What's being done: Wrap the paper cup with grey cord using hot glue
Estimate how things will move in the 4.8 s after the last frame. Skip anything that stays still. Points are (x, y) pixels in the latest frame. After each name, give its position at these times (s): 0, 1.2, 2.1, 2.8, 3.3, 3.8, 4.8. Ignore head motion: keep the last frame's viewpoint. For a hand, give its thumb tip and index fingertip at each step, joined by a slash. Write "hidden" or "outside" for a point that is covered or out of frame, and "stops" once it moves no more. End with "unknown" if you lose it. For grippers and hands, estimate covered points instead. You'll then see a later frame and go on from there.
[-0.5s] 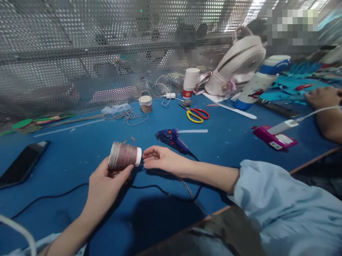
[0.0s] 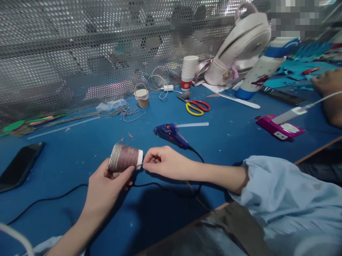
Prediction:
cord-wrapped paper cup: (126, 159) (130, 162) (131, 162) (131, 163) (131, 163) (132, 160) (118, 155)
grey cord: (187, 185) (188, 186) (187, 185) (186, 184) (186, 183) (187, 185) (153, 178)
left hand: (135, 165)/(127, 165) (140, 171)/(132, 170) (139, 173)/(132, 171) (140, 174)/(132, 171) (138, 176)/(133, 170) (138, 173)/(130, 168) (129, 160)/(122, 158)
right hand: (143, 167)/(146, 168) (146, 160)/(146, 163) (147, 157)/(148, 161) (149, 156)/(149, 160) (148, 157)/(148, 159) (144, 175)/(139, 152) (171, 199)/(165, 196)

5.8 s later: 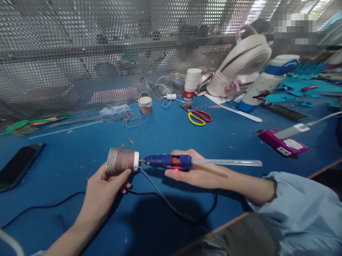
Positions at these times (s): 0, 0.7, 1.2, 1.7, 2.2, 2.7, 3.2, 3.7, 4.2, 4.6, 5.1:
cord-wrapped paper cup: (122, 161) (125, 163) (126, 163) (126, 163) (127, 163) stops
blue hot glue gun: (169, 162) (166, 172) (167, 171) (168, 171) (169, 173) (172, 172) (174, 171) (175, 171) (176, 168) (175, 171) (175, 171)
left hand: (132, 168)/(126, 168) (135, 170)/(128, 168) (135, 171)/(128, 170) (135, 172)/(128, 171) (135, 173)/(128, 173) (135, 176)/(130, 174) (134, 178)/(128, 178) (134, 178)/(131, 178) (133, 179)/(130, 178) (135, 178)/(130, 177) (136, 177)/(130, 176)
right hand: (163, 172)/(173, 171) (162, 183)/(167, 178) (163, 183)/(169, 179) (164, 182)/(170, 178) (166, 183)/(170, 179) (167, 183)/(175, 180) (167, 180)/(179, 179) (167, 181)/(182, 179) (168, 175)/(184, 177) (167, 181)/(181, 180) (166, 181)/(178, 180)

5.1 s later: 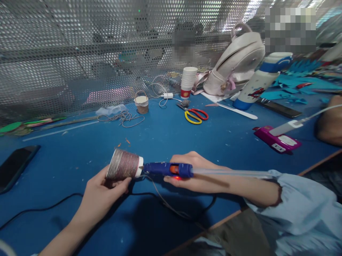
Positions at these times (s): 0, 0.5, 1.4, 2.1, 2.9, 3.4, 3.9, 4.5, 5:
cord-wrapped paper cup: (125, 164) (124, 164) (119, 164) (117, 163) (126, 168) (126, 170) stops
blue hot glue gun: (169, 169) (168, 171) (165, 133) stops
grey cord: (164, 200) (164, 200) (164, 200) (178, 192) (196, 204) (196, 204) (194, 202) (190, 200) (191, 200)
left hand: (132, 177)/(126, 176) (132, 176)/(125, 177) (128, 171)/(122, 168) (126, 171)/(121, 170) (135, 178)/(129, 176) (136, 179)/(130, 178) (135, 180)/(130, 178) stops
right hand: (162, 180)/(174, 179) (162, 181)/(173, 180) (172, 138)/(181, 142) (137, 178)/(137, 171) (139, 170)/(139, 177) (140, 167)/(142, 172) (142, 166)/(144, 171) stops

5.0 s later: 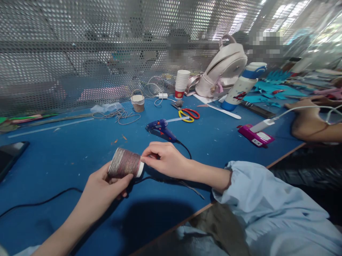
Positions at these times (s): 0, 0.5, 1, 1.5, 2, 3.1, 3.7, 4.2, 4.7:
cord-wrapped paper cup: (126, 164) (126, 164) (126, 164) (127, 163) (129, 160) (117, 153) (117, 147) (121, 143) (123, 144)
blue hot glue gun: (160, 129) (160, 129) (160, 129) (160, 129) (160, 129) (160, 129) (158, 126) (160, 143) (157, 149)
grey cord: (185, 185) (186, 184) (186, 183) (160, 171) stops
left hand: (134, 173)/(129, 172) (134, 174)/(129, 174) (132, 177)/(129, 175) (132, 180)/(129, 169) (133, 174)/(127, 164) (126, 159)/(120, 160) (127, 152)/(122, 151) (129, 146)/(127, 148) (131, 147)/(127, 150)
right hand: (141, 157)/(143, 162) (141, 158)/(143, 162) (142, 159)/(144, 162) (141, 166)/(137, 152) (141, 172)/(133, 151) (162, 162)/(159, 158) (157, 132)/(157, 132) (156, 150)/(160, 149) (156, 155)/(160, 156)

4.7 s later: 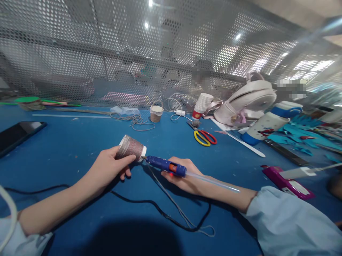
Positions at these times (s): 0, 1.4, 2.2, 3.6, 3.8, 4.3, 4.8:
cord-wrapped paper cup: (131, 149) (133, 151) (133, 152) (132, 154) (132, 153) (133, 154) (137, 158)
blue hot glue gun: (166, 166) (171, 164) (168, 172) (178, 154) (174, 143) (172, 145) (172, 145)
grey cord: (171, 200) (171, 200) (171, 200) (171, 200) (171, 200) (171, 200) (183, 208)
left hand: (138, 155)/(134, 157) (137, 161)/(133, 160) (138, 161)/(133, 160) (136, 163)/(133, 162) (136, 163)/(132, 162) (137, 164)/(133, 164) (143, 169)/(138, 171)
right hand: (163, 172)/(166, 175) (166, 171)/(172, 174) (164, 180)/(168, 180) (169, 162)/(177, 170) (169, 149)/(169, 156) (176, 163)/(188, 168) (146, 180)/(154, 177)

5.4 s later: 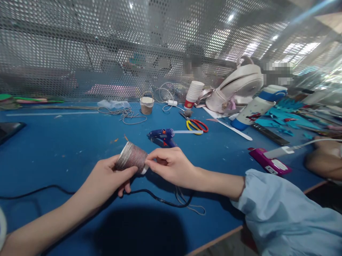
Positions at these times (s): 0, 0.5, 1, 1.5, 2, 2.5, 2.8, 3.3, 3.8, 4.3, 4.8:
grey cord: (179, 195) (178, 194) (178, 194) (180, 198) (178, 194) (178, 193) (178, 193) (177, 192) (177, 191) (174, 190) (172, 192)
left hand: (140, 167)/(135, 169) (140, 169)/(135, 171) (139, 169)/(135, 170) (142, 167)/(137, 170) (140, 167)/(135, 170) (139, 167)/(136, 168) (138, 169)/(135, 168) (138, 170)/(134, 170) (138, 172)/(135, 177) (135, 169)/(132, 167) (134, 172)/(130, 170)
right hand: (146, 161)/(145, 167) (148, 159)/(149, 165) (150, 160)/(150, 165) (146, 168)/(145, 174) (150, 158)/(150, 163) (150, 158)/(151, 162) (151, 157)/(151, 162) (151, 159)/(151, 162) (150, 160)/(153, 163) (152, 157)/(151, 158) (149, 167)/(141, 151)

